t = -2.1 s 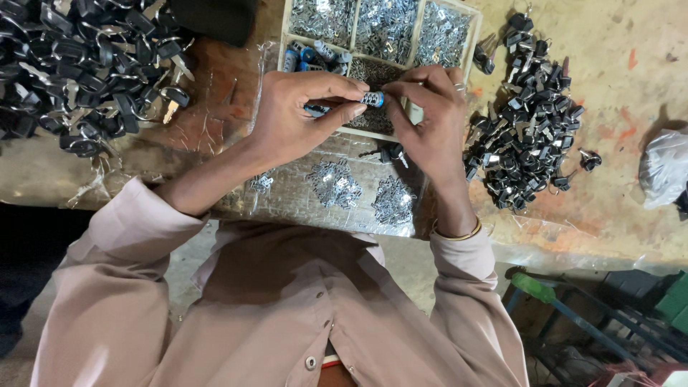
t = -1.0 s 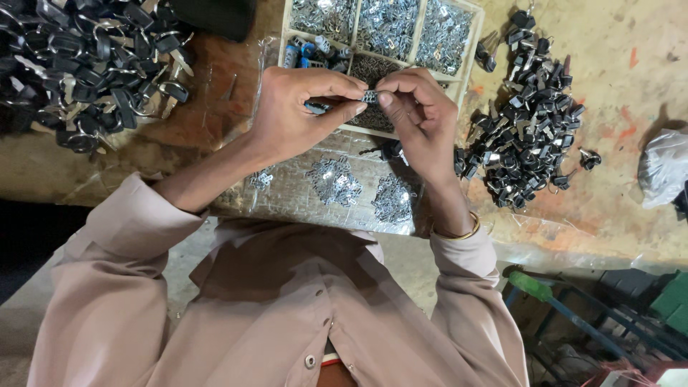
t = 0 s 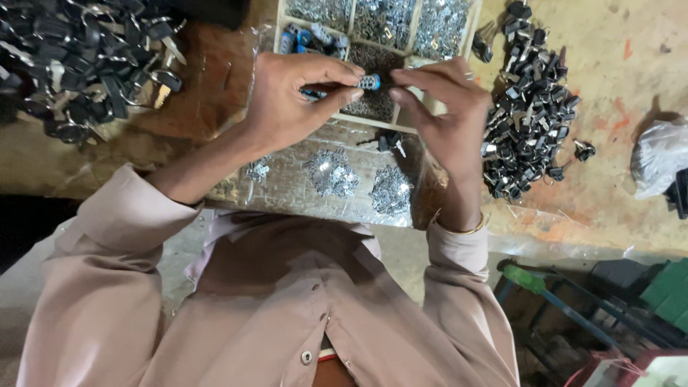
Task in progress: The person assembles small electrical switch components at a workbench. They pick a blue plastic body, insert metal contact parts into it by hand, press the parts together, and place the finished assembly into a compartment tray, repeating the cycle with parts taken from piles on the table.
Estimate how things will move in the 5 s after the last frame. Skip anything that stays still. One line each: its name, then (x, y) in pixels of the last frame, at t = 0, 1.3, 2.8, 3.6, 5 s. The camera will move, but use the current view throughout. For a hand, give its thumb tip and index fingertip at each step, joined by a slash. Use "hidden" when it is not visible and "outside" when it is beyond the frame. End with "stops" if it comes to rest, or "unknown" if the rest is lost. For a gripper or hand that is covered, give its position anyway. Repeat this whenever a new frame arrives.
blue-tipped slotted cylinder body: (369, 82) (312, 218) (286, 202) (306, 204) (313, 208)
left hand: (356, 90)/(354, 77) (304, 226)/(303, 212) (280, 214)/(274, 203) (299, 216)/(296, 203) (305, 222)/(302, 208)
right hand: (393, 100)/(396, 79) (347, 231)/(368, 203) (305, 192)/(297, 173) (325, 221)/(330, 216) (336, 229)/(338, 223)

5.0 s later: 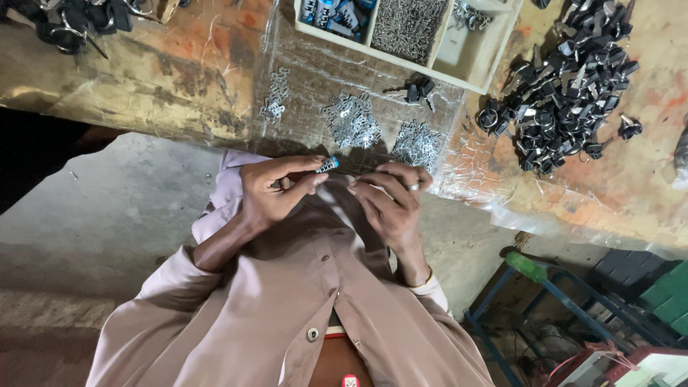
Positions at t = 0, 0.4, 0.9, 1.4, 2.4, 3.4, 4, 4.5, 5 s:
blue-tipped slotted cylinder body: (328, 164) (331, 163) (310, 157) (283, 149) (335, 162) (337, 169) (335, 166) (338, 165) (332, 166)
left hand: (318, 179)/(317, 163) (322, 175)/(319, 158) (301, 170)/(297, 156) (279, 164)/(269, 150) (325, 175)/(324, 158) (327, 181)/(325, 165) (325, 178)/(323, 162) (328, 176)/(328, 160) (322, 176)/(321, 161)
right hand: (351, 188)/(354, 182) (340, 174)/(346, 155) (331, 163)/(325, 146) (304, 135)/(314, 102) (349, 172)/(353, 159) (370, 187)/(392, 165) (368, 195)/(370, 191) (344, 179)/(355, 168) (345, 176)/(352, 161)

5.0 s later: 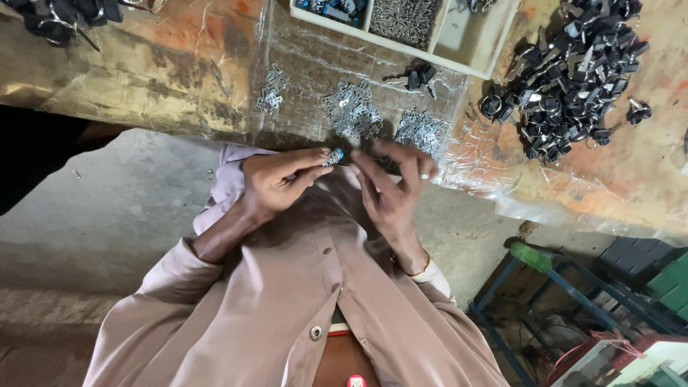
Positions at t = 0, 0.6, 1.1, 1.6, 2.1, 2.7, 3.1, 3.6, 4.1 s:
blue-tipped slotted cylinder body: (333, 158) (333, 153) (334, 152) (335, 150) (338, 152) (333, 174) (328, 163) (336, 162) (333, 174)
small bunch of black-headed keys: (419, 76) (419, 76) (419, 76) (419, 76) (419, 76) (419, 76) (427, 73) (439, 179) hidden
left hand: (324, 168)/(322, 153) (324, 166)/(321, 150) (326, 166)/(322, 150) (326, 166)/(323, 148) (325, 168)/(329, 155) (327, 179)/(322, 166) (324, 165)/(292, 169) (327, 164)/(296, 166) (328, 177)/(294, 176)
right hand: (347, 168)/(353, 153) (357, 176)/(361, 171) (358, 158)/(360, 150) (352, 160)/(354, 152) (336, 170)/(349, 146) (340, 188)/(336, 165) (408, 90)/(413, 63) (433, 159)/(450, 151) (347, 191)/(349, 181)

